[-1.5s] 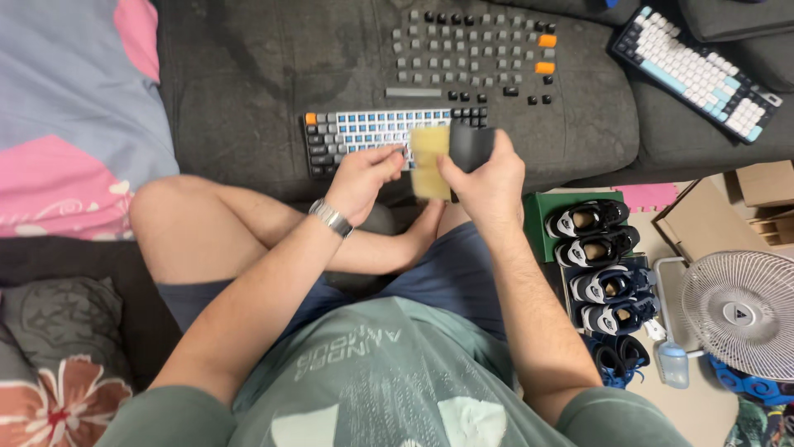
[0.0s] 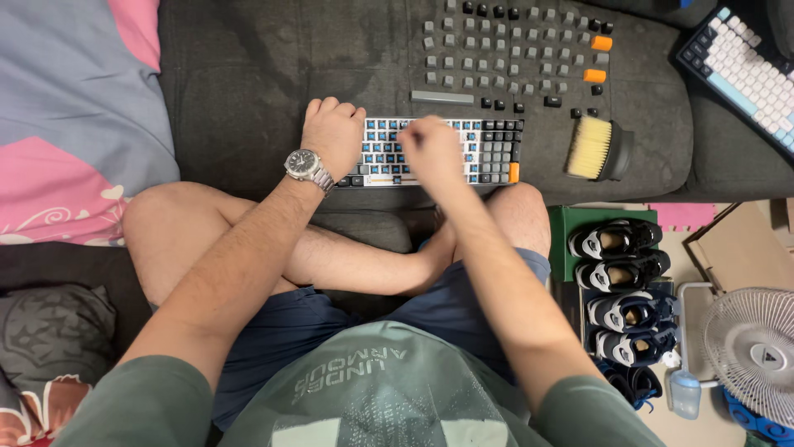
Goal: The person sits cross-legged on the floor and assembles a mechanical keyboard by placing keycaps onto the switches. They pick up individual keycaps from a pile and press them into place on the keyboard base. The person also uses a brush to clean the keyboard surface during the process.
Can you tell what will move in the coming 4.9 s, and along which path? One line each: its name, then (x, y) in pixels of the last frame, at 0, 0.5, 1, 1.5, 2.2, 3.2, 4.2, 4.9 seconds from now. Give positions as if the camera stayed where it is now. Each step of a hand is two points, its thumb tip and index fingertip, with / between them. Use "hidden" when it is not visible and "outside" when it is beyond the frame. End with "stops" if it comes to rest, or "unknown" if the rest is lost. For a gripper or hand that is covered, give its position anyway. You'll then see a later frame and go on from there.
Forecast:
black brush with yellow bristles: (598, 149) (598, 149) (598, 149) (598, 149) (598, 149) (595, 157) (534, 220) (626, 239)
gray keycap: (428, 26) (428, 26) (428, 26) (428, 26) (428, 26) (428, 37) (517, 163) (574, 198)
left hand: (357, 127)/(360, 117) (365, 127)/(367, 112) (366, 121)/(370, 116) (367, 123)/(370, 117) (369, 120)/(367, 109) (420, 43)/(422, 35) (510, 171)/(512, 158) (565, 197)/(565, 184)
right hand: (400, 134)/(407, 134) (371, 121)/(376, 121) (373, 123)/(378, 123) (393, 143)/(399, 137) (450, 139)/(456, 135) (602, 160)/(613, 166) (535, 213)/(549, 195) (618, 228)/(616, 215)

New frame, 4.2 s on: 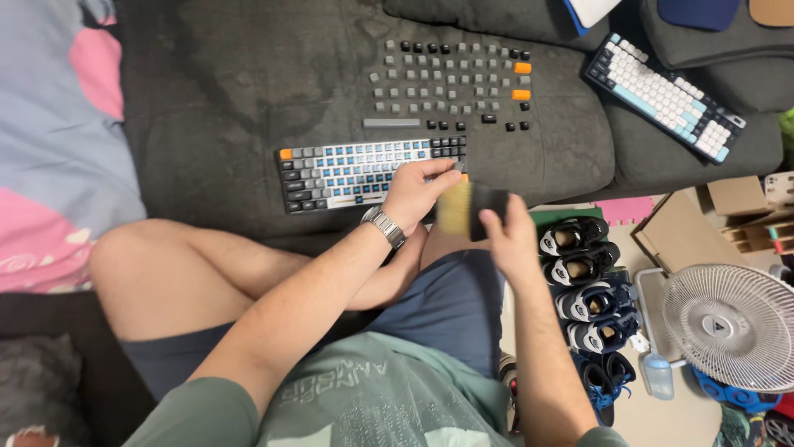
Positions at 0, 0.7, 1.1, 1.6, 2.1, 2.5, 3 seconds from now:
black brush with yellow bristles: (471, 211) (545, 215) (553, 159) (529, 154) stops
gray keycap: (459, 166) (514, 192) (460, 181) (392, 167) (324, 154) (322, 148) hidden
left hand: (457, 175)/(459, 164) (509, 194)/(509, 183) (357, 170)/(356, 156) (322, 167)/(322, 157) (325, 169)/(325, 158) (318, 162)/(321, 147) (327, 156)/(313, 141)
right hand: (485, 212)/(496, 194) (558, 216)/(556, 206) (577, 164)/(571, 169) (562, 152)/(572, 155) (331, 168)/(328, 153) (337, 166)/(336, 155) (334, 162)/(334, 154)

